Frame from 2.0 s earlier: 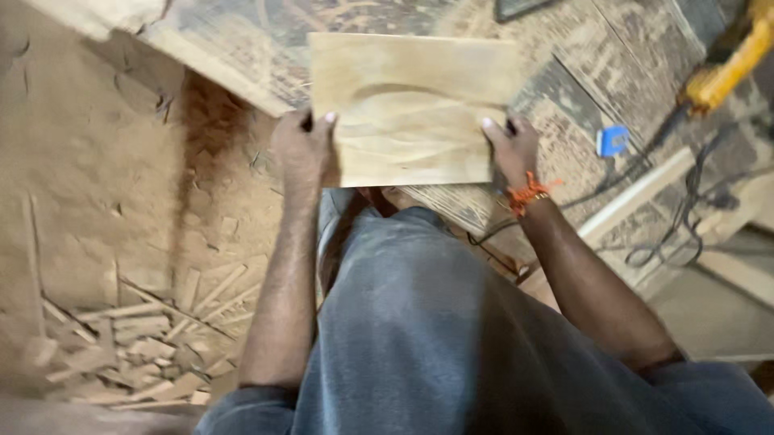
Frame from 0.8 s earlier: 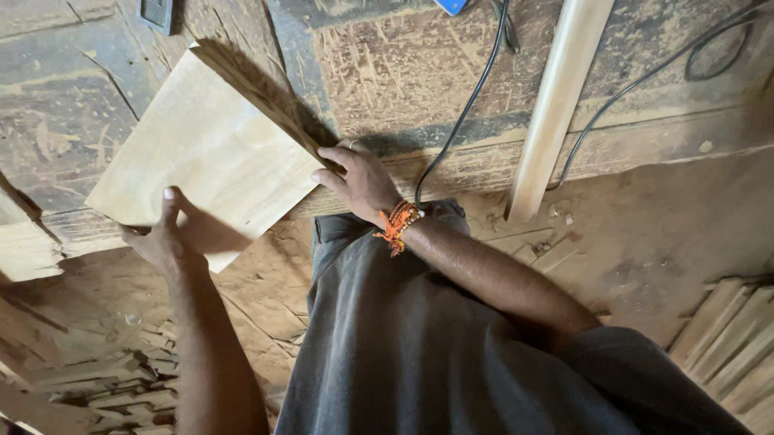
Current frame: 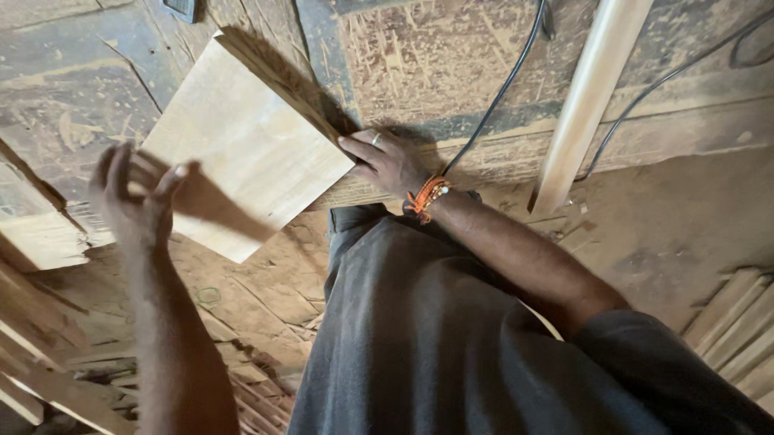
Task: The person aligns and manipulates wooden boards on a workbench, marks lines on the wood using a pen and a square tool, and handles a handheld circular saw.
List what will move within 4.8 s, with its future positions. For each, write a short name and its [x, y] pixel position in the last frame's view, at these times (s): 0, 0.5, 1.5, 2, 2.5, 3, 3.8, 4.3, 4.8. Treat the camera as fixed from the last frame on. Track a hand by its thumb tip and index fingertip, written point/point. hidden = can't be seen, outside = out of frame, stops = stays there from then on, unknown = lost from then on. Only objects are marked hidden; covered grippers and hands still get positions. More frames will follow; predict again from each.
left hand: [186, 168]/[124, 148] [196, 131]/[171, 113] [168, 136]/[167, 128] [165, 136]/[165, 124] [166, 135]/[164, 124] [176, 113]/[169, 97] [154, 131]/[127, 108] [216, 236]/[224, 224] [244, 255]/[253, 243]
right hand: [352, 171]/[345, 141] [333, 192]/[343, 146] [289, 206]/[293, 208] [291, 204]/[298, 210] [288, 204]/[297, 208] [311, 182]/[332, 178] [311, 168]/[354, 145] [287, 140]/[313, 98] [291, 138]/[305, 102]

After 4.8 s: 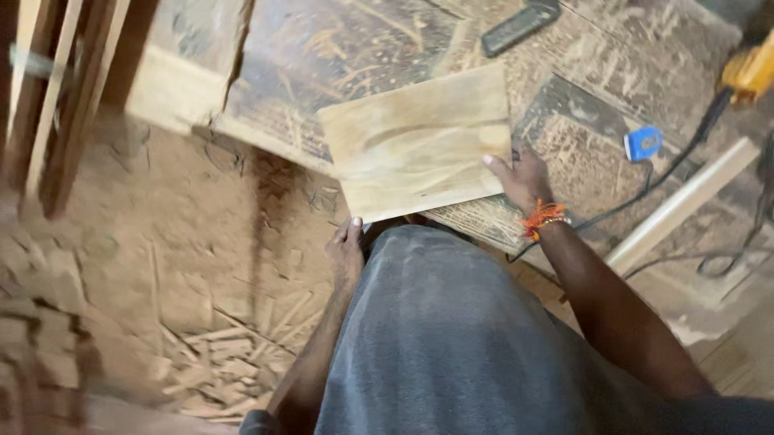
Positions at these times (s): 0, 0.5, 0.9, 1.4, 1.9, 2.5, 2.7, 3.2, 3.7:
pale wooden board with curved grain: [420, 143] [423, 141] [422, 142] [419, 144] [425, 136] [450, 135] [452, 133] [455, 128] [431, 141]
left hand: [356, 220]/[355, 215] [366, 222]/[357, 214] [364, 192]/[334, 181] [383, 155]/[325, 145] [370, 148]/[300, 133] [462, 140]/[419, 100] [458, 141]/[417, 101] [463, 140]/[420, 99] [470, 140]/[424, 103]
right hand: [487, 161]/[502, 146] [506, 151]/[525, 157] [505, 151]/[521, 150] [490, 159]/[504, 151] [504, 167]/[516, 151] [590, 177]/[593, 162] [530, 140]/[520, 133] [500, 62]/[499, 69] [515, 203]/[512, 203]

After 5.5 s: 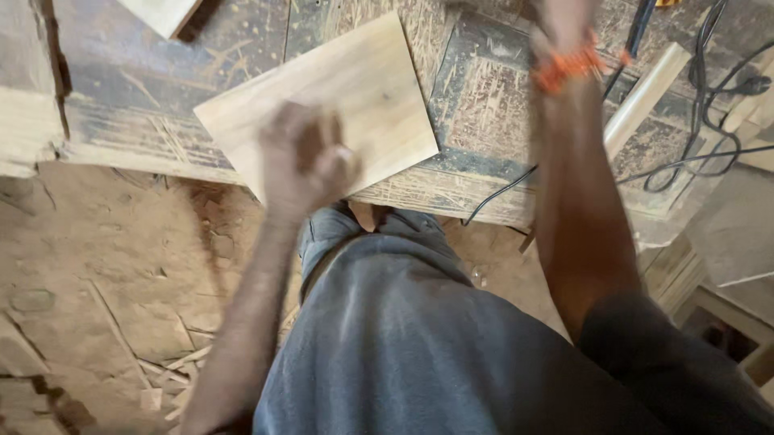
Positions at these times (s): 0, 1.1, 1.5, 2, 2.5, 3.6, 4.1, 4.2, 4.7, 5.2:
pale wooden board with straight grain: [321, 109] [309, 142] [312, 143] [308, 144] stops
black metal try square: hidden [406, 124] [411, 127] [415, 121] [414, 120] [415, 119] [415, 118] [414, 117] [413, 116] [412, 108]
left hand: [340, 155]/[313, 109] [396, 198]/[402, 165] [399, 200]/[404, 172] [410, 185]/[400, 159] [409, 187]/[401, 160] stops
right hand: outside [427, 171]/[425, 170] [425, 176]/[422, 176] [436, 154]/[441, 135] [439, 146]/[438, 124] stops

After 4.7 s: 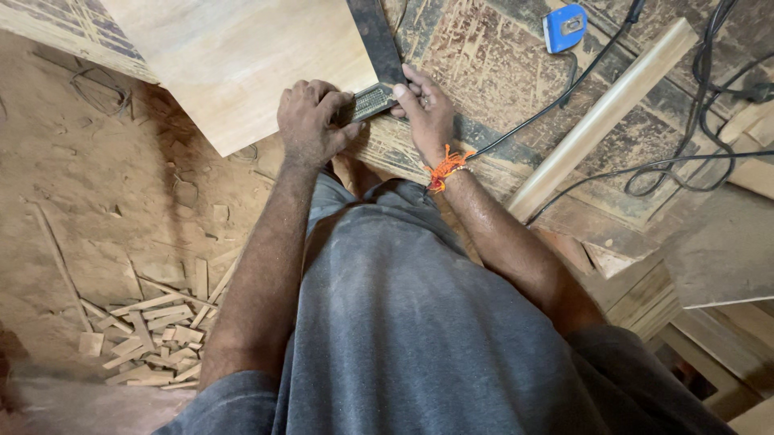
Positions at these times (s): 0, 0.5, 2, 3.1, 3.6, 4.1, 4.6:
black metal try square: [380, 54] [379, 44] [366, 8] [369, 18] stops

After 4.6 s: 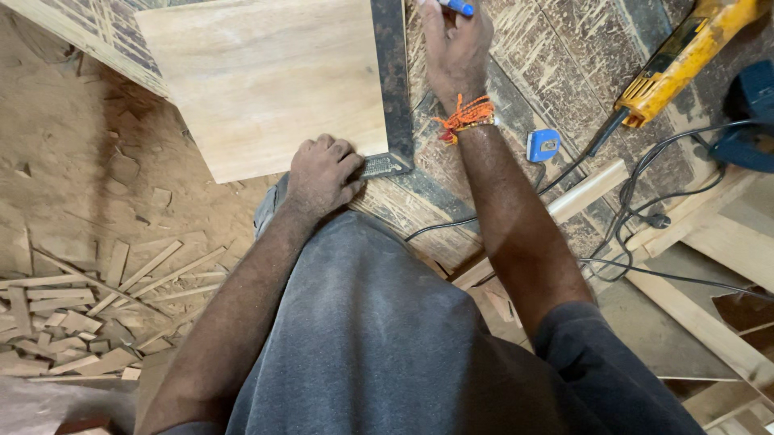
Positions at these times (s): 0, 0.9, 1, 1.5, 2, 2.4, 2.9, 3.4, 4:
blue pen: [452, 6] [459, 11] [459, 11] [433, 35] [438, 135] [457, 80] hidden hidden [437, 34]
right hand: [426, 2]/[431, 3] [425, 3]/[429, 6] [424, 2]/[429, 4] [418, 28]/[423, 25] [422, 132]/[426, 126] [441, 74]/[441, 63] [429, 5]/[435, 20] [427, 1]/[434, 19] [418, 29]/[420, 29]

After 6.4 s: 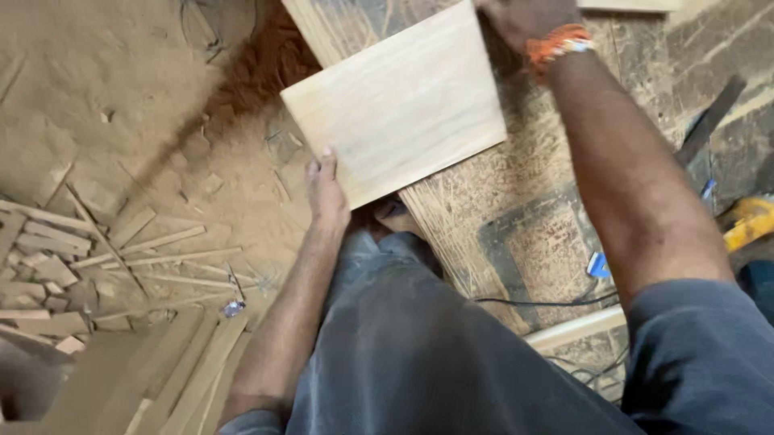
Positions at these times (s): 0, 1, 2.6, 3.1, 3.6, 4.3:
pale wooden board with straight grain: [397, 106] [364, 18] [577, 262] [577, 262] hidden hidden
black power cord: [544, 302] [544, 302] [544, 302] [544, 302] [570, 324] [503, 146]
left hand: [327, 155]/[334, 154] [323, 80]/[319, 88] [587, 363]/[583, 342] outside outside outside
right hand: [513, 20]/outside [421, 119]/[444, 56] [617, 422]/outside outside outside outside

